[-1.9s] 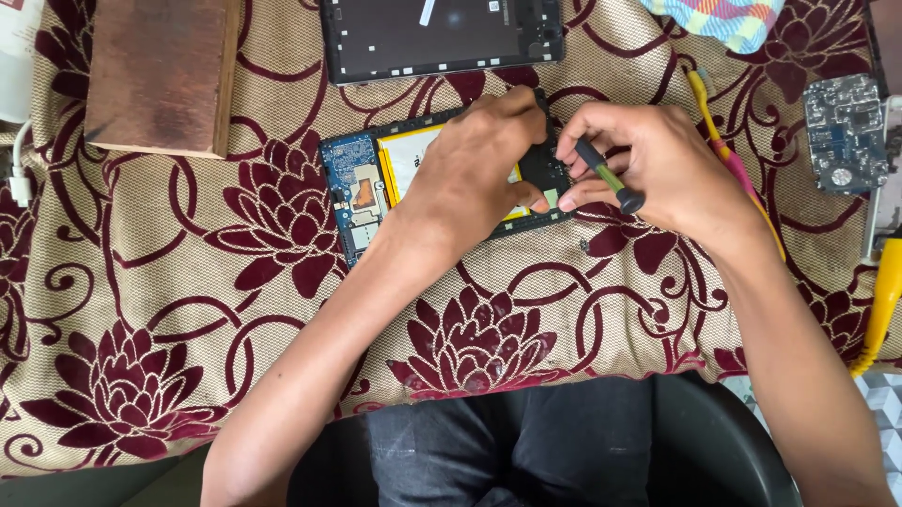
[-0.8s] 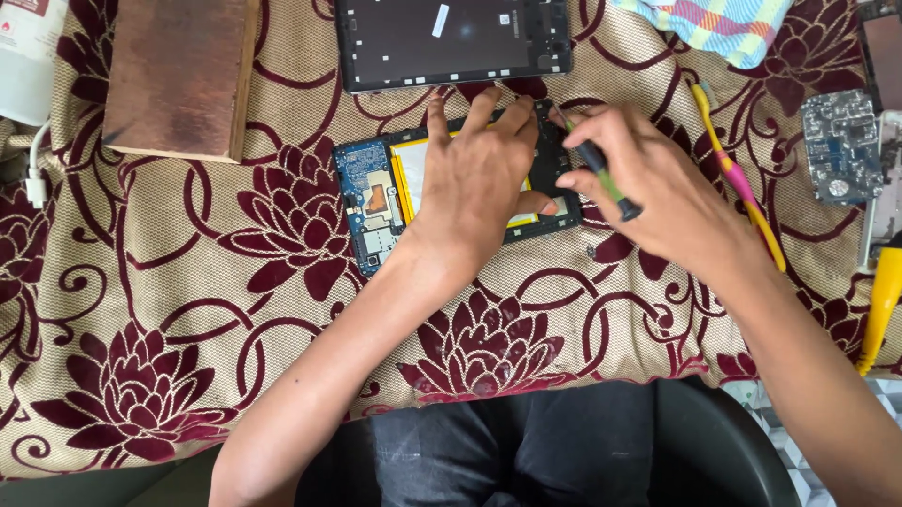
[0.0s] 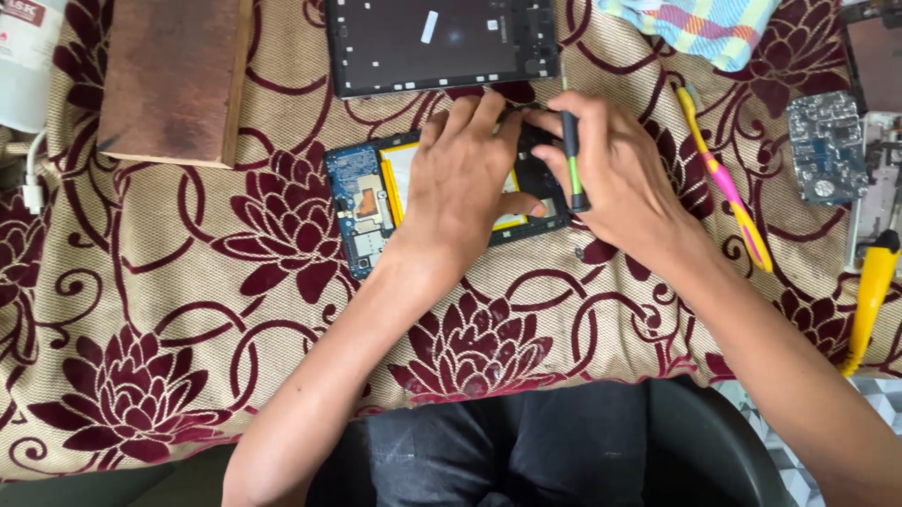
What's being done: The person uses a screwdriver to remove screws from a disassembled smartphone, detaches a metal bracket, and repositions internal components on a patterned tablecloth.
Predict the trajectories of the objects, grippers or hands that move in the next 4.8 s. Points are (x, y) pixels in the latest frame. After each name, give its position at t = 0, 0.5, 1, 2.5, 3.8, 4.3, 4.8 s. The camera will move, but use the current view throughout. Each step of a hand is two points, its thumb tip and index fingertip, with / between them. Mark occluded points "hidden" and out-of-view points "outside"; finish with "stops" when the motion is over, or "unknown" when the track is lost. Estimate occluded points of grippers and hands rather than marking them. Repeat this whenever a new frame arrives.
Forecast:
green and black precision screwdriver: (574, 169) (589, 176) (560, 191) (770, 93) (731, 142) (750, 128) (677, 100)
left hand: (533, 213)/(519, 117) (519, 183)/(519, 121) (407, 106)/(450, 60) (365, 94)/(360, 101) (361, 99)/(361, 98) (356, 98)/(357, 95) (349, 100)/(340, 83)
right hand: (544, 150)/(564, 104) (559, 144)/(574, 113) (554, 162)/(536, 128) (739, 103)/(830, 52) (693, 151)/(767, 109) (712, 144)/(717, 132) (636, 125)/(668, 90)

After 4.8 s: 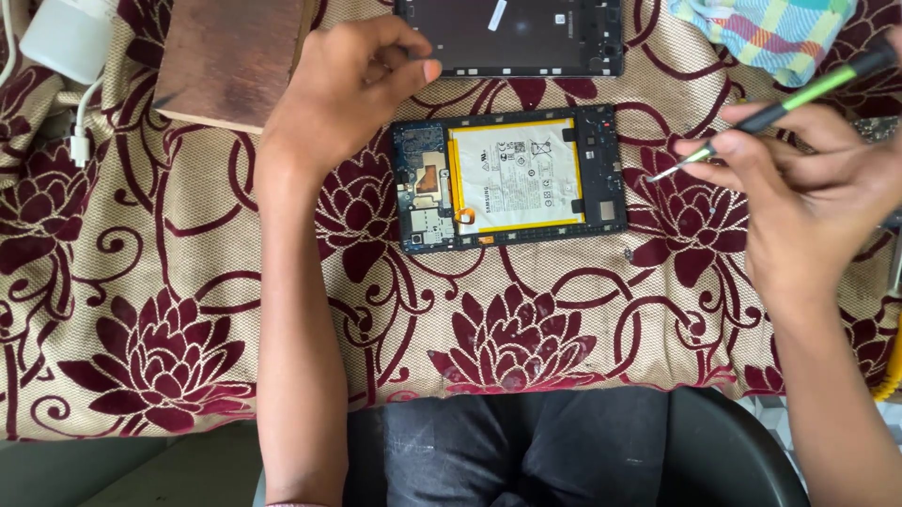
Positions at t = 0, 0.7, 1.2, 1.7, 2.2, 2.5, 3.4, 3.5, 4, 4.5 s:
green and black precision screwdriver: (786, 104) (672, 43) (695, 42) (724, 51) (724, 63) (727, 64) (724, 94) stops
left hand: (432, 71)/(424, 54) (563, 157)/(569, 127) (587, 126)/(582, 122) (587, 132)/(588, 123) (576, 135)/(587, 125) (576, 133)/(586, 126) (574, 130)/(580, 130) stops
right hand: (734, 127)/(779, 93) (637, 69)/outside (659, 73)/outside (661, 82)/(842, 11) (664, 87)/(849, 25) (653, 96)/(860, 34) (646, 109)/(856, 67) (645, 110)/(853, 69) stops

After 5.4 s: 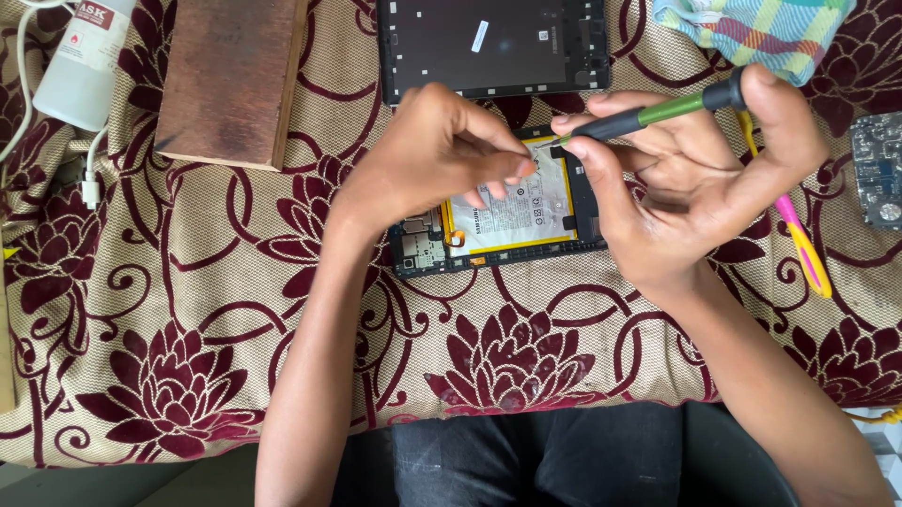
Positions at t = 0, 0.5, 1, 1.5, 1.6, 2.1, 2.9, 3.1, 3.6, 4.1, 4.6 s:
green and black precision screwdriver: (641, 117) (489, 78) (461, 98) (451, 108) (451, 110) (436, 123) (405, 140) (421, 134) (403, 135) stops
left hand: (514, 159)/(527, 155) (406, 126)/(413, 108) (405, 127)/(408, 110) (406, 125)/(409, 107) (406, 125)/(409, 107) (403, 124)/(409, 107) (397, 117)/(408, 99) (402, 117)/(404, 103) (387, 124)/(400, 104) (397, 116)/(403, 104) (390, 117)/(403, 102)
right hand: (593, 139)/(747, 90) (466, 118)/(529, 17) (447, 134)/(490, 47) (442, 140)/(473, 60) (442, 142)/(473, 61) (434, 145)/(442, 75) (413, 154)/(413, 119) (406, 151)/(428, 111) (416, 154)/(422, 123) (397, 159)/(411, 109) (412, 160)/(415, 115)

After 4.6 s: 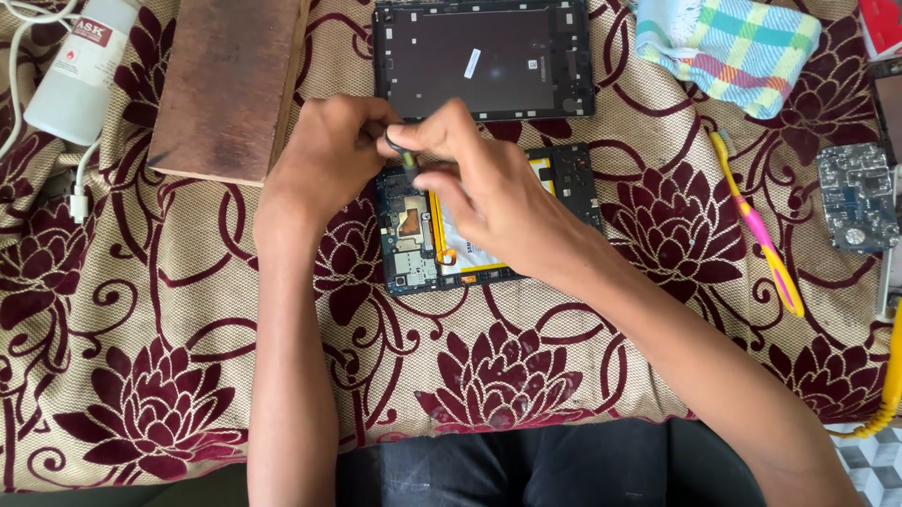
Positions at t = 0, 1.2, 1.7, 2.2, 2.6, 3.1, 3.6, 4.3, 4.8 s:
green and black precision screwdriver: (409, 162) (555, 108) (817, 225) (793, 221) (797, 223) (798, 226) (793, 227) (783, 231) (810, 232)
left hand: (387, 140)/(400, 125) (426, 151)/(421, 140) (555, 307)/(554, 151) stops
right hand: (411, 182)/(415, 139) (539, 148)/(604, 75) (783, 230)/outside (765, 229)/(873, 217) (767, 237)/(875, 222) (766, 239)/(876, 221) (765, 238)/(869, 224) (758, 240)/(858, 220) (790, 233)/outside

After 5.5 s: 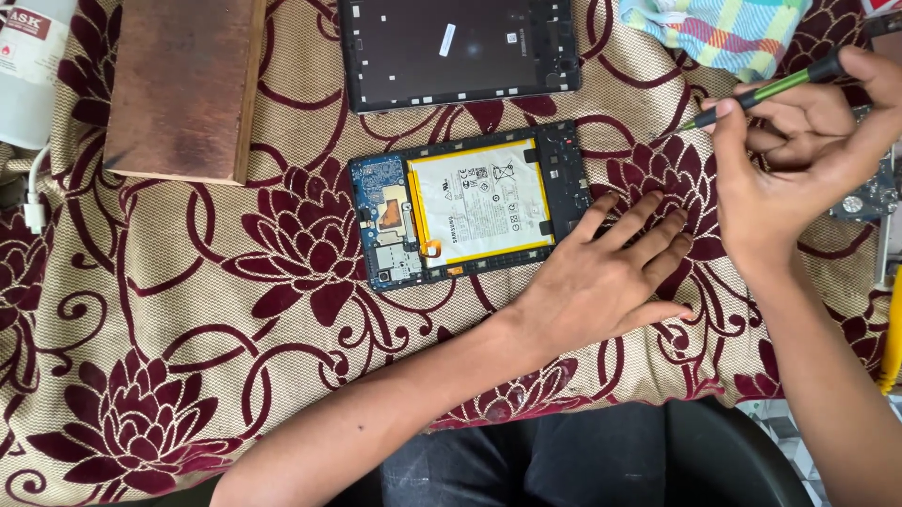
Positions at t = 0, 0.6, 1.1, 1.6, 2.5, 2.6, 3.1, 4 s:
green and black precision screwdriver: (757, 94) (764, 102) (670, 88) (652, 86) (649, 88) (652, 88) (653, 87) (640, 93)
left hand: (691, 314)/(678, 236) (678, 302)/(673, 256) (525, 129)/(536, 106) (498, 166)/(547, 139) (513, 171)/(556, 144) stops
right hand: (733, 93)/(830, 72) (733, 117)/(859, 80) (659, 76)/(717, 40) (638, 76)/(699, 43) (640, 80)/(699, 46) (641, 79)/(699, 45) (648, 98)/(708, 53) (621, 116)/(741, 9)

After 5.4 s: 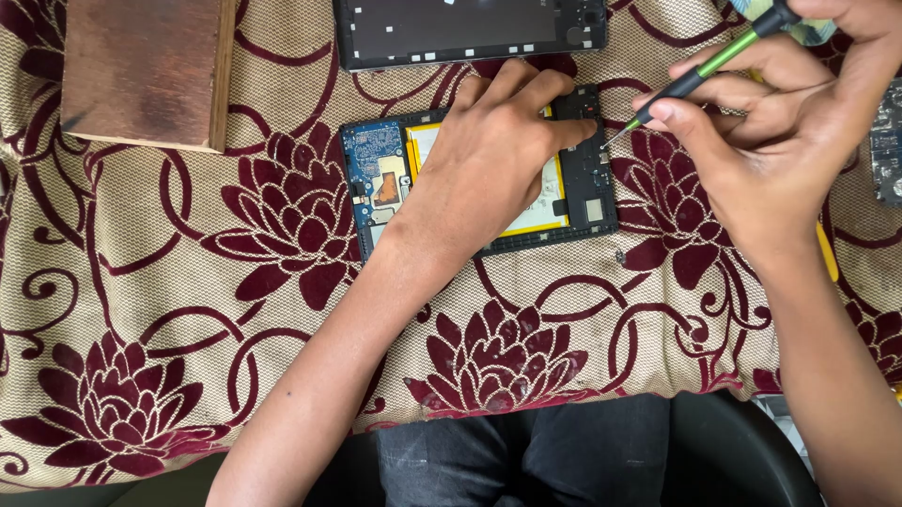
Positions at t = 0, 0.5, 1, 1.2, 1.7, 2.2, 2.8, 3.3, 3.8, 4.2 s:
green and black precision screwdriver: (702, 70) (701, 72) (697, 71) (718, 62) (726, 53) (733, 57) (712, 82) (702, 110) (716, 104) (712, 91)
left hand: (535, 147)/(586, 126) (531, 148)/(582, 127) (532, 152)/(583, 128) (561, 158)/(609, 129) (610, 162)/(610, 146) (604, 163)/(605, 154) (597, 165)/(596, 160) (596, 164)/(598, 154) (596, 178)/(601, 123) (581, 170)/(593, 116)
right hand: (675, 102)/(811, 29) (678, 102)/(808, 21) (670, 99)/(791, 35) (698, 92)/outside (714, 84)/(818, 8) (709, 83)/outside (683, 103)/(859, 3) (667, 124)/(804, 88) (682, 118)/(822, 85) (674, 115)/(809, 67)

